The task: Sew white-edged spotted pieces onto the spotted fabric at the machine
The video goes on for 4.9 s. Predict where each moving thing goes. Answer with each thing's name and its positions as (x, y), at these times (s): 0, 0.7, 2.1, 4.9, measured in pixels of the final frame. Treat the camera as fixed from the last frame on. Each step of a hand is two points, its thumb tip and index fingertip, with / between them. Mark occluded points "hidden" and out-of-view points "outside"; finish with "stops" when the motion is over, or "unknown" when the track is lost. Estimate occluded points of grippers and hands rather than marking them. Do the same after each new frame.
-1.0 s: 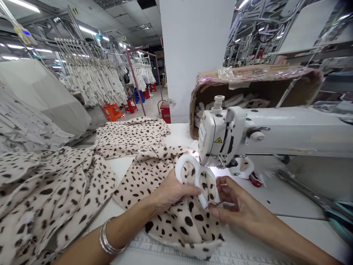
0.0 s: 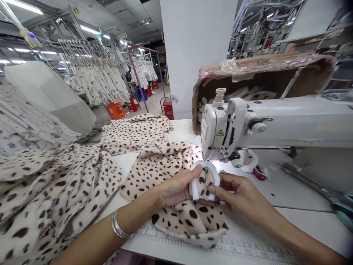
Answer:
left hand: (203, 162)/(217, 175) (204, 162)/(218, 178) (210, 174)/(205, 173) (209, 180)/(207, 175)

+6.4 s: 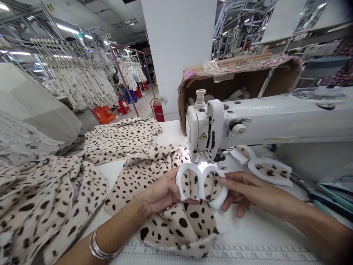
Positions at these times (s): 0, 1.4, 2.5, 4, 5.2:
white-edged spotted ear piece: (189, 183) hidden (187, 183) (190, 184) (179, 175)
white-edged spotted ear piece: (213, 186) hidden hidden (269, 175) (269, 175)
white-edged spotted ear piece: hidden hidden hidden (215, 188) (233, 183)

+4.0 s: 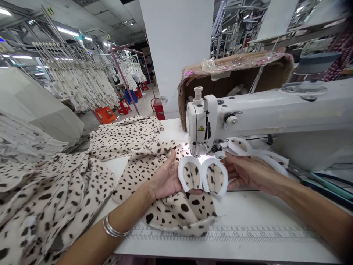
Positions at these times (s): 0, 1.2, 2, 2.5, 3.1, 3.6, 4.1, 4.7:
white-edged spotted ear piece: (190, 174) (180, 167) (193, 176) hidden hidden (196, 183) (200, 179) (199, 175)
white-edged spotted ear piece: (214, 177) (231, 173) (231, 178) (197, 179) (199, 185) (198, 180) (203, 176) (201, 173)
left hand: (176, 149)/(201, 159) (187, 164)/(183, 159) (193, 166)/(193, 164) (191, 162)/(198, 168) (186, 155)/(199, 169) (197, 181)/(201, 169) (202, 181)/(201, 170) (206, 180)/(201, 160)
right hand: (220, 151)/(215, 169) (224, 160)/(227, 163) (234, 174)/(233, 172) (199, 176)/(202, 180) (202, 185)/(211, 189) (202, 175)/(207, 176) (212, 160)/(207, 170) (206, 179)/(207, 181)

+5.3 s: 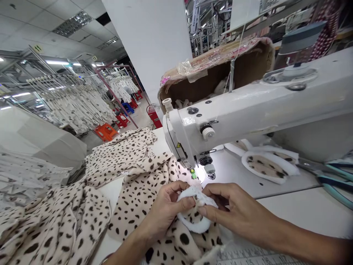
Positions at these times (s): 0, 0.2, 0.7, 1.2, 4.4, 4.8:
white-edged spotted ear piece: (194, 213) (194, 213) (192, 214) (190, 202) (193, 197) (192, 197)
white-edged spotted ear piece: (197, 209) (196, 208) (195, 209) (223, 182) (214, 172) (214, 172)
left hand: (197, 199)/(195, 194) (197, 197)/(194, 193) (195, 196)/(190, 193) (197, 200)/(189, 179) (193, 184)/(194, 191) (192, 185)/(196, 191)
right hand: (199, 206)/(209, 214) (199, 205)/(212, 212) (207, 207)/(207, 200) (218, 169)/(221, 172) (210, 206)/(202, 208) (210, 207)/(198, 204)

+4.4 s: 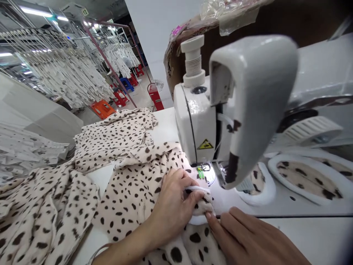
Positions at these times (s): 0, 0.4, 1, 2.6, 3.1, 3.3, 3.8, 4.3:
white-edged spotted ear piece: (199, 205) (198, 204) (196, 196) (196, 201) (194, 202) (195, 203) (194, 200) (194, 200)
beige spotted fabric panel: (152, 206) (152, 206) (147, 208) (138, 206) stops
red-handled thread snips: hidden hidden hidden hidden (269, 145) (286, 139) (331, 179) (256, 208)
left hand: (199, 187)/(200, 195) (198, 188)/(203, 196) (203, 208)/(213, 207) (196, 208)/(209, 204) (196, 208)/(207, 206) (196, 209)/(207, 207) (197, 209)/(208, 205) (194, 208)/(208, 200)
right hand: (224, 224)/(210, 221) (223, 224)/(205, 213) (220, 225)/(204, 219) unknown

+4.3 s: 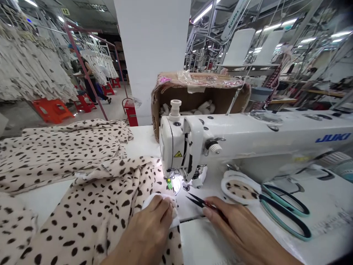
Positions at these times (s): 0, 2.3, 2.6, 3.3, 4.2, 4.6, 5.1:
white-edged spotted ear piece: (164, 208) (164, 190) (163, 188) (159, 186) (160, 183) (158, 178) (157, 175)
beige spotted fabric panel: (108, 217) (127, 211) (126, 211) (124, 207) (127, 202) (123, 201) (123, 196)
red-handled thread snips: (207, 206) (186, 190) (186, 190) (185, 190) (184, 192) (186, 187) (185, 203)
left hand: (165, 215)/(176, 207) (168, 195)/(172, 189) (167, 197)/(174, 194) (163, 193)/(171, 193) (171, 196)/(173, 198) (163, 192)/(166, 198) (165, 191)/(170, 191)
right hand: (206, 202)/(203, 202) (198, 185)/(194, 204) unknown

